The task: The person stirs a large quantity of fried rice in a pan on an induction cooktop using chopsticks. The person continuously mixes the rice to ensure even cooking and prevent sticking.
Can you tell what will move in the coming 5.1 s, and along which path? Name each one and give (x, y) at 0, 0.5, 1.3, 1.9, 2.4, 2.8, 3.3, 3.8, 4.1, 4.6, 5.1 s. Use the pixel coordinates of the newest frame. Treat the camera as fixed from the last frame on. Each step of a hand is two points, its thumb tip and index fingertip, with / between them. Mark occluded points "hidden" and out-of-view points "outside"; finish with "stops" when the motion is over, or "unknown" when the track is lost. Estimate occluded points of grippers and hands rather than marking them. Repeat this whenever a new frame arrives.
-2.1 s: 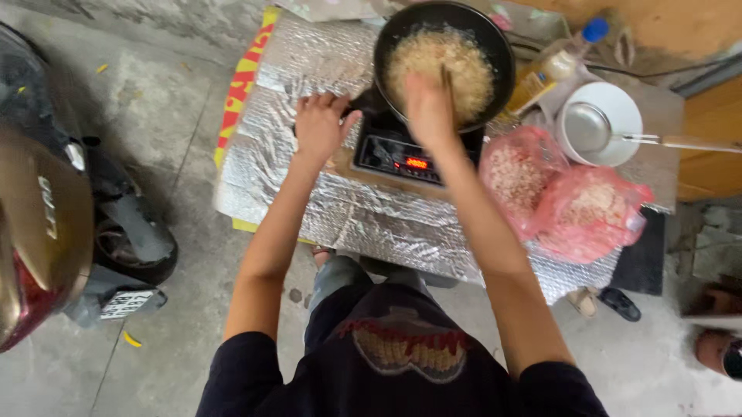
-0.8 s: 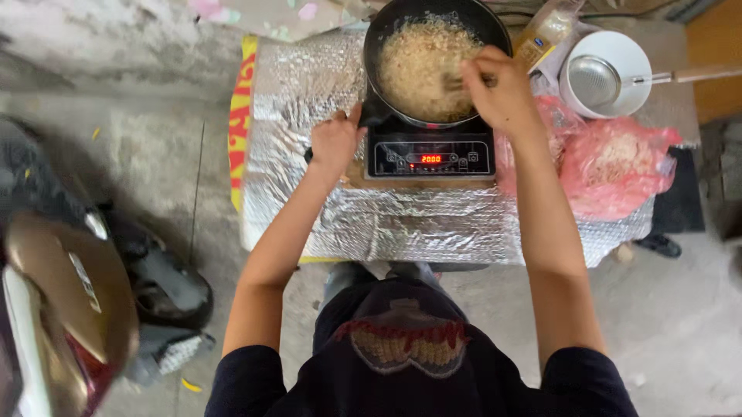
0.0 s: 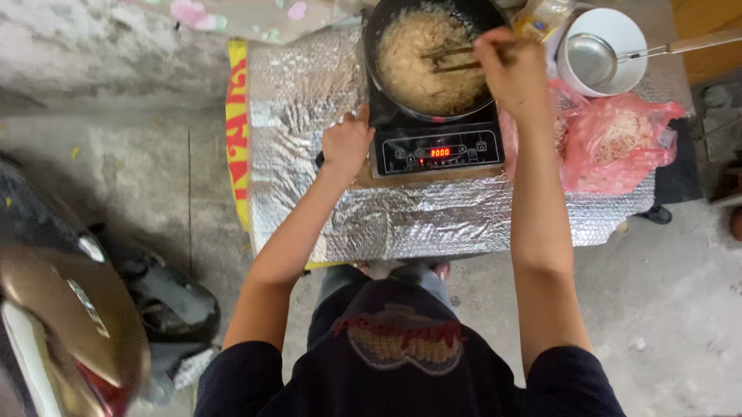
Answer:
pair of wooden chopsticks: (473, 57) (497, 16) (454, 51) (477, 65) (463, 64) (496, 24) (472, 15) (466, 8) (457, 14) (450, 18) (461, 35)
left hand: (372, 131)/(361, 106) (367, 123)/(355, 101) (369, 119)/(358, 97) (370, 116)/(359, 94) (356, 114)/(347, 93) (356, 114)/(345, 94) (368, 120)/(356, 99) stops
right hand: (479, 46)/(478, 48) (510, 2)/(509, 8) (464, 52)/(462, 50) (487, 48)/(490, 54) (492, 49)/(486, 54) (506, 22)/(504, 27) (485, 4)/(483, 10) outside/(474, 1) outside/(470, 2) outside/(461, 8) (478, 11)/(471, 19)

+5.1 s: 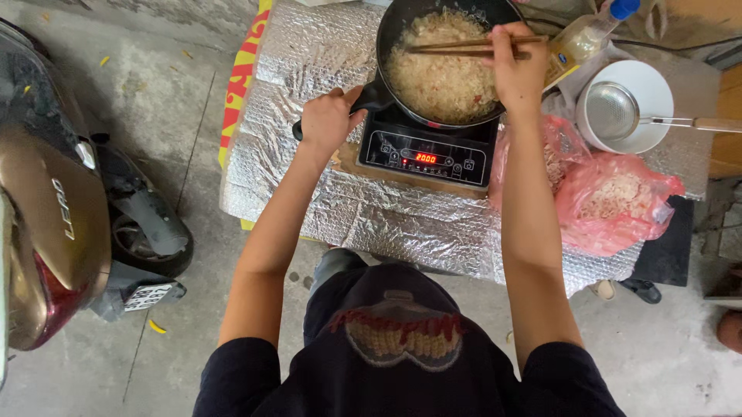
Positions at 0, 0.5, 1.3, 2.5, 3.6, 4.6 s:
pair of wooden chopsticks: (473, 47) (537, 43) (469, 74) (542, 59) (547, 77) (551, 37)
right hand: (493, 26)/(486, 33) (558, 34)/(553, 40) (475, 74)/(476, 74) (571, 53)/(565, 58) (557, 67)/(554, 64) (586, 22)/(596, 20)

